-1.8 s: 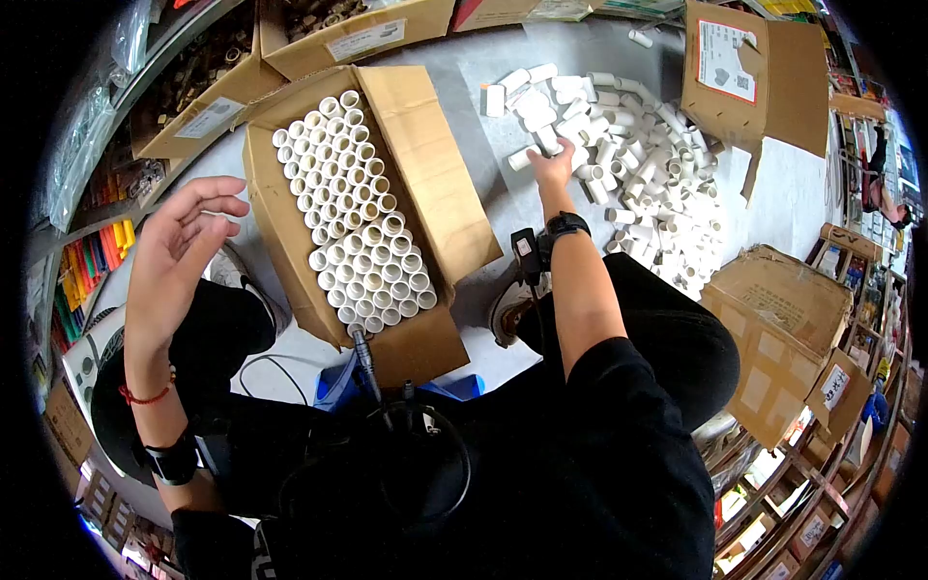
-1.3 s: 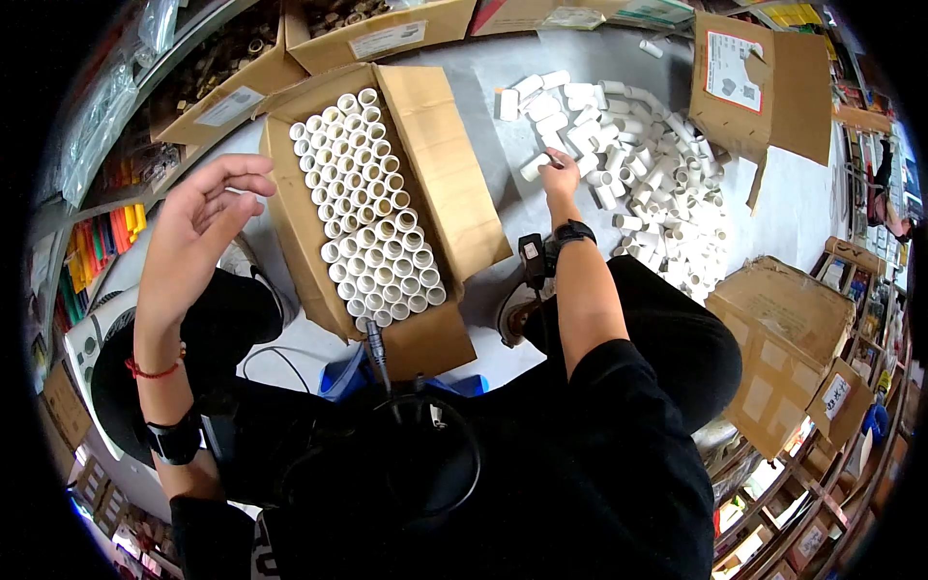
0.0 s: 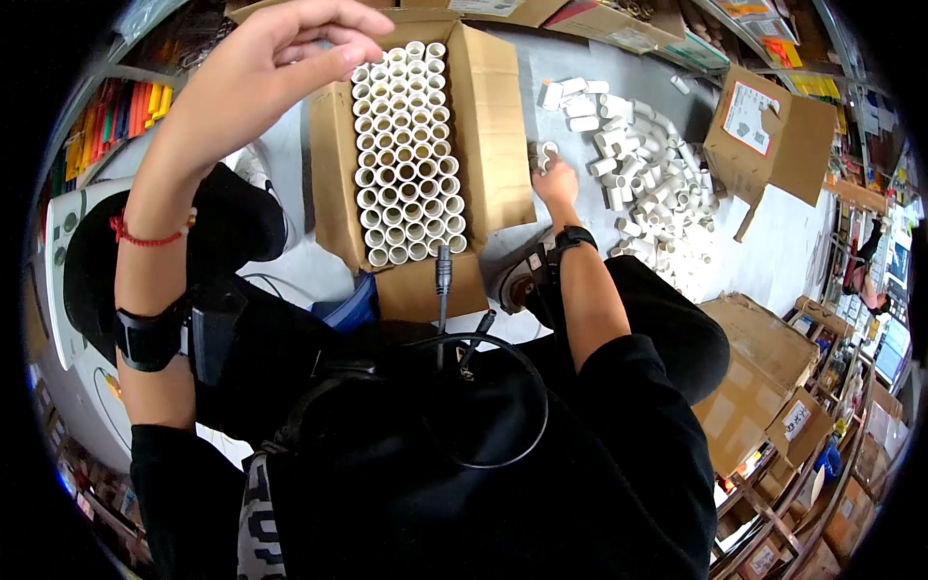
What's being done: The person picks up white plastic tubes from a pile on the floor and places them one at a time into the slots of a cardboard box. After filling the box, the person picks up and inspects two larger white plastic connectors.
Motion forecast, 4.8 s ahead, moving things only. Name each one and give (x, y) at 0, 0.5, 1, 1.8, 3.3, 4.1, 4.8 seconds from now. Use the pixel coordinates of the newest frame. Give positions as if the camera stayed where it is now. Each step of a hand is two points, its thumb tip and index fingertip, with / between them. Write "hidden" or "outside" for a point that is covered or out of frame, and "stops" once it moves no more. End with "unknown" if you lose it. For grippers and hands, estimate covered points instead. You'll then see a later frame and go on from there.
bunch of short white plastic tubes: (542, 155) (470, 59) (365, 155) (363, 161) hidden hidden hidden
left hand: (358, 54)/(387, 29) (318, 49)/(338, 31) (221, 90)/(256, 57) (140, 152)/(174, 103) (159, 133)/(204, 84) (147, 144)/(182, 96) (234, 60)/(261, 35)
right hand: (539, 170)/(548, 154) (490, 85)/(486, 66) (383, 164)/(371, 152) (379, 168)/(365, 158) (367, 148)/(364, 133) (366, 138)/(363, 130) (406, 103)/(416, 103)

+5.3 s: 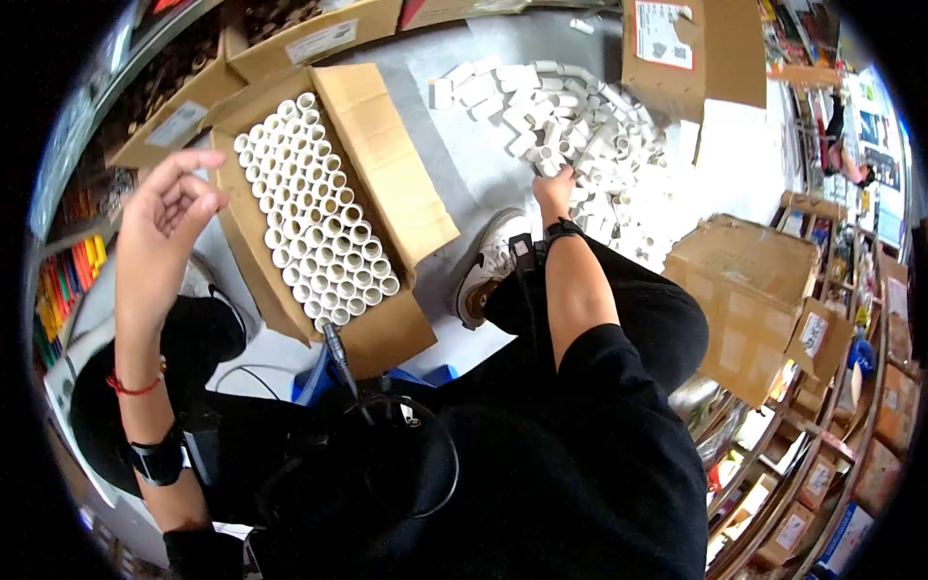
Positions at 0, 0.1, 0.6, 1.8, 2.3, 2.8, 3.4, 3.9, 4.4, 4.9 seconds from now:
bunch of short white plastic tubes: (547, 161) (547, 157) (563, 179) (523, 106) (302, 215) (302, 230) (315, 210) (322, 190) (318, 209) (314, 208)
left hand: (214, 197)/(220, 162) (235, 184)/(242, 155) (287, 157)/(297, 136) (200, 166)/(220, 136) (84, 263)/(95, 215) (64, 307)/(70, 263) (64, 312)/(71, 268) (60, 310)/(62, 269) (58, 314)/(58, 278) (61, 320)/(61, 280)
right hand: (537, 177)/(565, 164) (536, 169)/(565, 161) (556, 180)/(572, 176) (504, 118)/(523, 103) (310, 230)/(305, 206) (308, 250)/(302, 221) (316, 232)/(306, 193) (322, 199)/(326, 170) (318, 211)/(316, 198) (313, 208)/(311, 195)

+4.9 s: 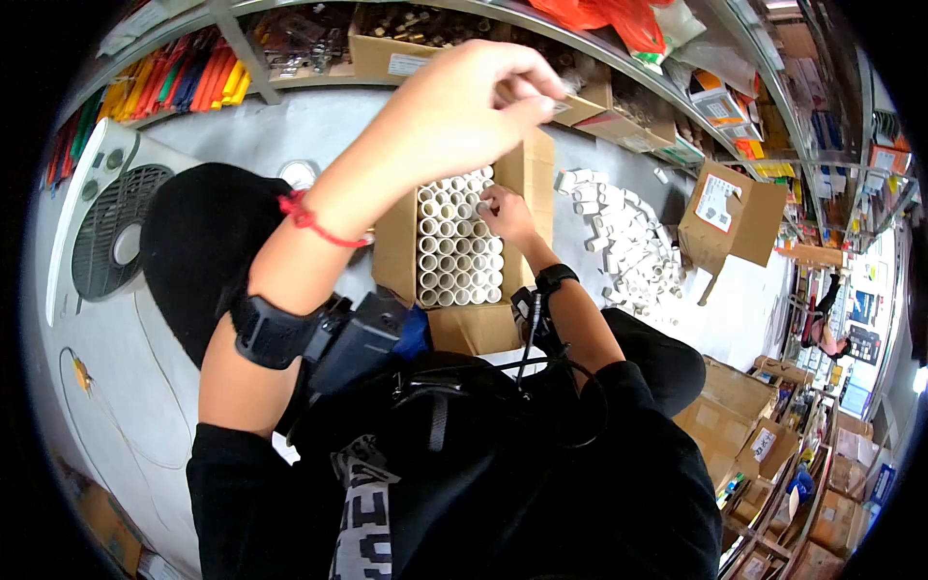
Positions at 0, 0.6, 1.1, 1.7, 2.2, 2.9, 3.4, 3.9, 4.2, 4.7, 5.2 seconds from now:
bunch of short white plastic tubes: hidden (588, 207) (584, 203) (565, 147) hidden hidden hidden hidden hidden hidden hidden
left hand: (542, 107)/(549, 95) (522, 113)/(521, 108) (537, 132)/(539, 122) (579, 139)/(582, 129) (593, 147)/(596, 135) (592, 151)/(593, 132) (584, 151)/(587, 133) (570, 140)/(570, 121) (549, 130)/(550, 114) (498, 125)/(506, 110) (497, 123)/(506, 104)
right hand: (486, 207)/(489, 197) (579, 216)/(592, 205) (587, 196)/(591, 199) (579, 145)/(574, 145) (504, 186)/(508, 185) (496, 188)/(502, 189) (496, 188)/(502, 185) (479, 171)/(485, 162) (442, 164)/(448, 153) (437, 179)/(444, 175) (462, 172)/(462, 170)

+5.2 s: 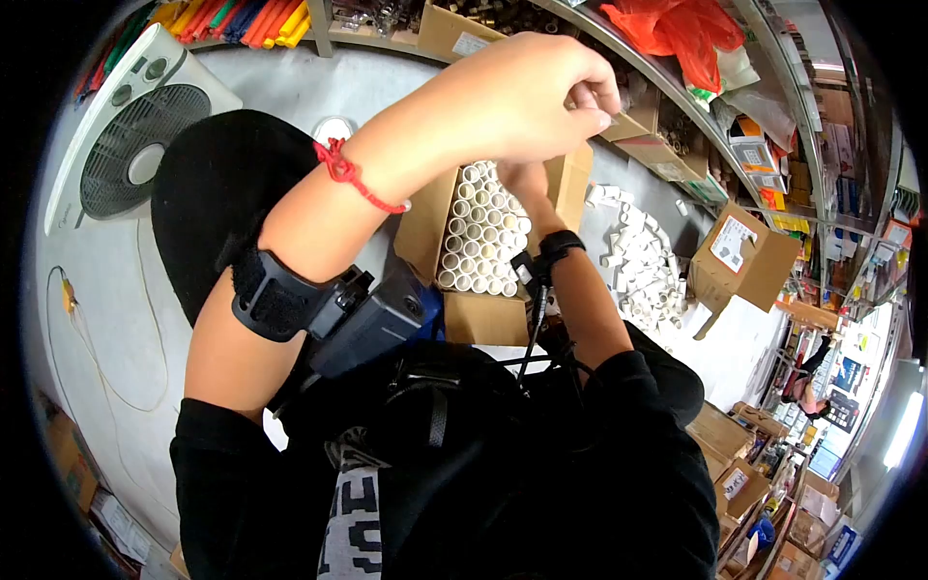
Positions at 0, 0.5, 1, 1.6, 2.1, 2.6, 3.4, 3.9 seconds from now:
left hand: (599, 117)/(606, 103) (605, 124)/(611, 111) (633, 149)/(632, 133) (583, 139)/(585, 130) (586, 131)/(578, 123) (596, 142)/(596, 134) stops
right hand: (505, 163)/(504, 160) (540, 203)/(541, 200) (534, 204)/(533, 200) (582, 219)/(592, 209) (603, 208)/(614, 191) (609, 211)/(625, 211) (602, 206)/(620, 194) (602, 196)/(605, 194)

